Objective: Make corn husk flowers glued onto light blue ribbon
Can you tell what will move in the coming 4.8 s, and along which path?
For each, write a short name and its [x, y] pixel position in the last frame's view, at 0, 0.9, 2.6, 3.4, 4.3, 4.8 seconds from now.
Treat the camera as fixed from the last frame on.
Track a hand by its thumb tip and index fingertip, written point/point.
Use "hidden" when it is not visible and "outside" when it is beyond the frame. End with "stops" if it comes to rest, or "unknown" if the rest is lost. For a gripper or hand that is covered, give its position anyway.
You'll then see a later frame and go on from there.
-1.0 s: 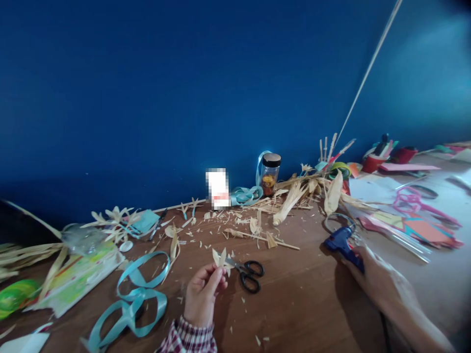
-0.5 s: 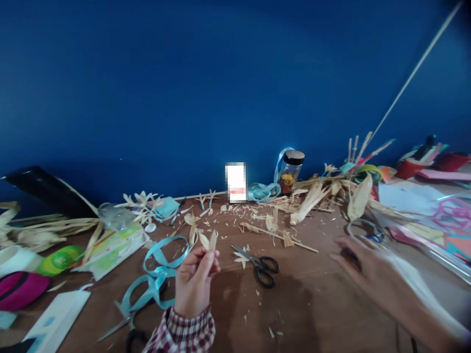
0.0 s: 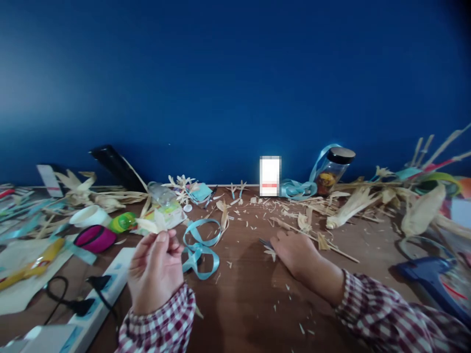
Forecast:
corn husk flower: [154, 225] [113, 252] [280, 246] [268, 239] [267, 238] [269, 241]
looped light blue ribbon: [198, 248] [197, 254] [215, 228] stops
left hand: [170, 234]/[159, 234] [129, 262]/[119, 261] [288, 257]/[279, 254] [272, 249]/[266, 246] [271, 247]/[268, 246] [274, 249]/[272, 250]
right hand: [282, 250]/[276, 251] [247, 215]/[245, 217] [358, 225]/[358, 217] [329, 229]/[318, 232] [275, 253]/[275, 255] [274, 253]/[276, 257]

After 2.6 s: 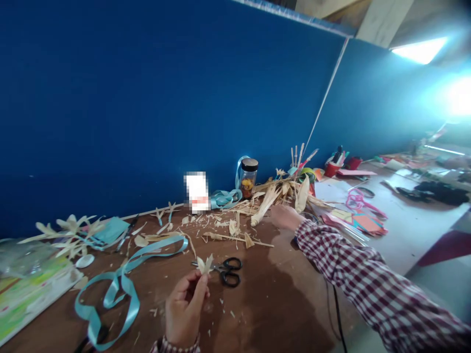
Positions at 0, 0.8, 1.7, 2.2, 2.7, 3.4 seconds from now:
corn husk flower: [204, 266] [195, 262] stops
left hand: [210, 275]/[206, 275] [197, 273]/[195, 271] [197, 270]/[198, 269] [200, 271]/[202, 272] stops
right hand: [269, 218]/[270, 212] [240, 233]/[234, 239] [203, 275]/[203, 277] [201, 276]/[205, 278] [201, 275]/[203, 277] [202, 275]/[203, 274]

